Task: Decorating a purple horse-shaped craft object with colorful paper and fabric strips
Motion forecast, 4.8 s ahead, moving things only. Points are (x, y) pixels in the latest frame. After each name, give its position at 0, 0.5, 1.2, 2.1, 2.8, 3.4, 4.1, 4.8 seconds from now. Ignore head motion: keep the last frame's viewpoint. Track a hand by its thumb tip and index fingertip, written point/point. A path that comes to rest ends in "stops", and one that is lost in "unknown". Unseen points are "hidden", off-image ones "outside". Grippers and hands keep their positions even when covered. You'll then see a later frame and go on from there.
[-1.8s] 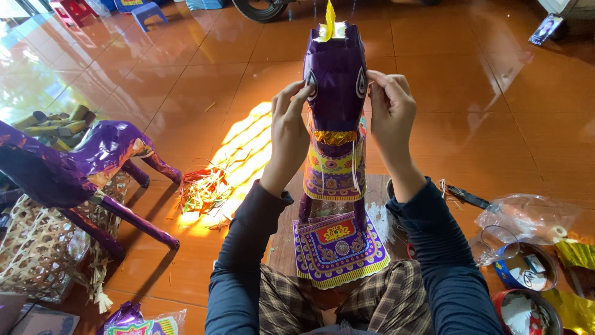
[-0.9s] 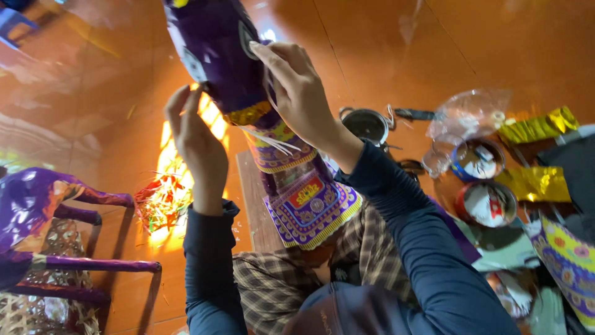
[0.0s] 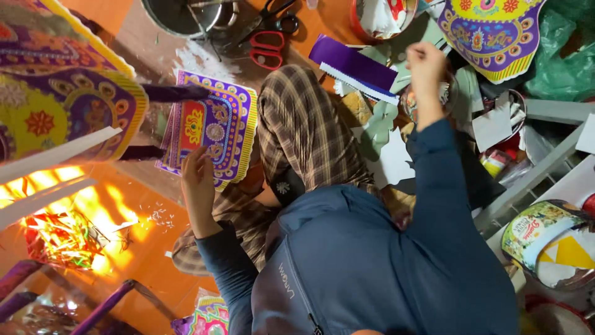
white jagged paper face cutout: hidden outside (292, 31) (263, 51) (253, 121) (215, 160) (145, 222) outside
left hand: (211, 160)/(206, 148) (212, 169)/(206, 158) (258, 139)/(257, 122) (138, 245)/(136, 228) (213, 188)/(203, 171) (221, 163)/(219, 157) (166, 211)/(110, 224) outside
right hand: (410, 52)/(407, 49) (393, 6)/(392, 5) (308, 53)/(313, 51) (285, 69)/(287, 68) (241, 116)/(243, 118) (210, 166)/(190, 139) (121, 231)/(115, 226) outside

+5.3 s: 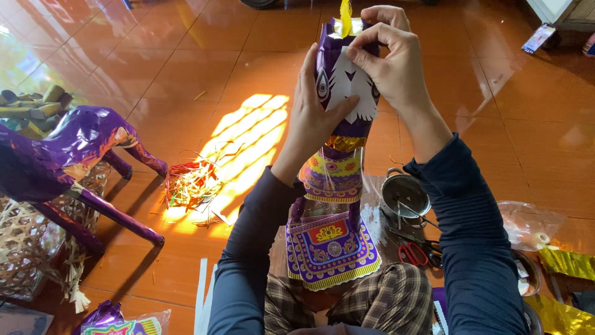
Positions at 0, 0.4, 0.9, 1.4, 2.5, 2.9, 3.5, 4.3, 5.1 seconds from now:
left hand: (356, 100)/(315, 47) (353, 103)/(316, 47) (332, 147)/(336, 109) (322, 149)/(329, 119) (309, 153)/(316, 124) (298, 201)/(297, 187) (280, 240)/(281, 240) (286, 245)/(290, 245) (394, 276)/(394, 274)
right hand: (342, 52)/(353, 52) (361, 41)/(360, 31) (371, 126)/(355, 113) (378, 120)/(357, 115) (395, 149)/(378, 124) (405, 210)/(409, 199) outside (476, 300)/(477, 296) (406, 285)/(408, 279)

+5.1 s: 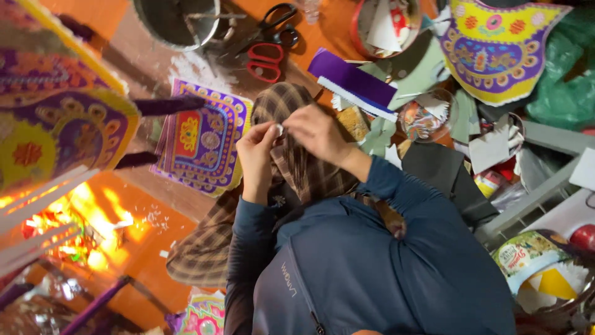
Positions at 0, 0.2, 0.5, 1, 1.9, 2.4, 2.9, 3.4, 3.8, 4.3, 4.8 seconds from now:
small round paper rosette: (278, 130) (283, 121) (276, 124) (272, 133) (248, 139) (241, 135) (212, 124) (207, 138) (207, 148) (130, 210) outside
small round paper rosette: hidden hidden (278, 117) (243, 98) (197, 0) (204, 15) (204, 129) (213, 142) (211, 149) (204, 164) outside
left hand: (276, 128)/(276, 124) (282, 123)/(279, 120) (277, 124)/(276, 117) (274, 138)/(267, 128) (247, 144)/(248, 138) (239, 140)/(235, 131) (212, 130)/(206, 118) (208, 147)/(204, 135) (208, 154)/(207, 143) (125, 216)/(114, 209) outside
right hand: (288, 130)/(284, 124) (283, 130)/(282, 118) (281, 119)/(278, 114) (248, 103)/(241, 100) (197, 4)/(197, 3) (209, 15)/(201, 12) (211, 127)/(200, 131) (218, 136)/(211, 142) (213, 154)/(203, 155) (215, 161)/(207, 167) outside

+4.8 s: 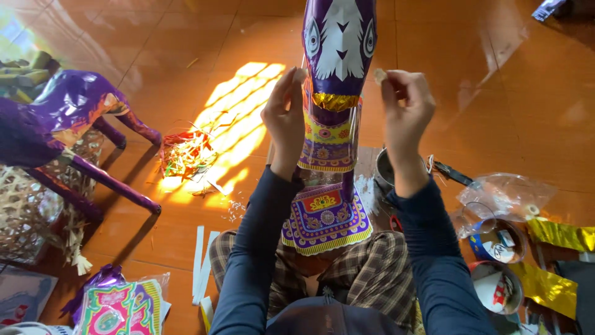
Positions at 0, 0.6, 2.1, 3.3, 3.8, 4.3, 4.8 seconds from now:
small round paper rosette: (379, 75) (362, 79) hidden hidden hidden hidden hidden
left hand: (298, 84)/(293, 69) (306, 93)/(307, 71) (266, 198)/(264, 195) (273, 203)/(273, 199) (265, 198)/(265, 197) (259, 192)/(257, 189) (260, 196)/(259, 192)
right hand: (381, 77)/(384, 74) (362, 86)/(360, 78) (453, 284)/(453, 283) (417, 276)/(411, 263) (425, 291)/(420, 280) (416, 314)/(411, 303) (404, 324)/(402, 312)

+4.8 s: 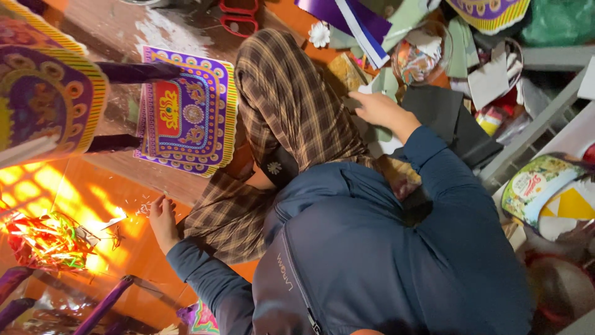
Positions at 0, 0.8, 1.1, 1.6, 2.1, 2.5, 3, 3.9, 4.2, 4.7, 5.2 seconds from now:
decorated purple paper horse: (48, 93) (48, 93) (48, 93) (34, 116) (5, 138) outside outside outside stops
plain purple paper horse: (56, 305) (56, 305) (56, 305) (56, 305) (56, 305) (56, 305) (56, 305) (56, 305) (56, 305) (56, 305) outside
left hand: (164, 196)/(161, 192) (198, 195)/(195, 192) (182, 196)/(178, 191) (174, 189)/(150, 190) (84, 205)/(75, 197) (259, 136)/(258, 125) (310, 124)/(302, 135) (312, 109)/(304, 117) (225, 117)/(209, 113) (114, 305)/(125, 333) outside
right hand: (358, 109)/(349, 98) (270, 106)/(262, 107) (212, 118)/(206, 116) (206, 134)/(190, 123) (159, 141)/(158, 131) outside outside outside (250, 93)/(250, 90) (279, 61)/(282, 55) (290, 57)/(293, 51)

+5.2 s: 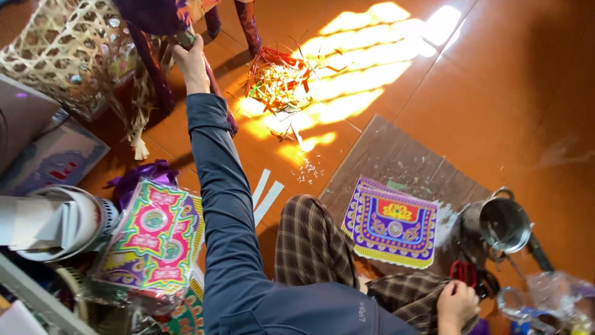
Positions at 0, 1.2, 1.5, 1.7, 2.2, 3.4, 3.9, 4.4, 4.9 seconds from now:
plain purple paper horse: (172, 14) (432, 132) (422, 130) (414, 123) (420, 109) (426, 110) (431, 110) (437, 121) (429, 118)
thin glue applicator stick: (490, 247) (490, 247) (490, 247) (490, 247) (530, 259) (527, 237) (570, 161) (450, 176) (491, 205)
left hand: (195, 34)/(192, 40) (377, 141)/(386, 129) (352, 169)/(352, 146) (347, 163)/(347, 139) (343, 176)/(333, 156) (348, 172)/(341, 156) (341, 172)/(336, 166) (343, 173)/(342, 168) (346, 171)/(344, 163)
right hand: (452, 282)/(455, 283) (425, 201)/(458, 192) (417, 182)/(428, 182) (417, 177)/(427, 181) (494, 246)/(499, 243) (500, 217)/(497, 207) (484, 179)/(496, 153) (422, 205)/(425, 194) (451, 222)/(450, 216)

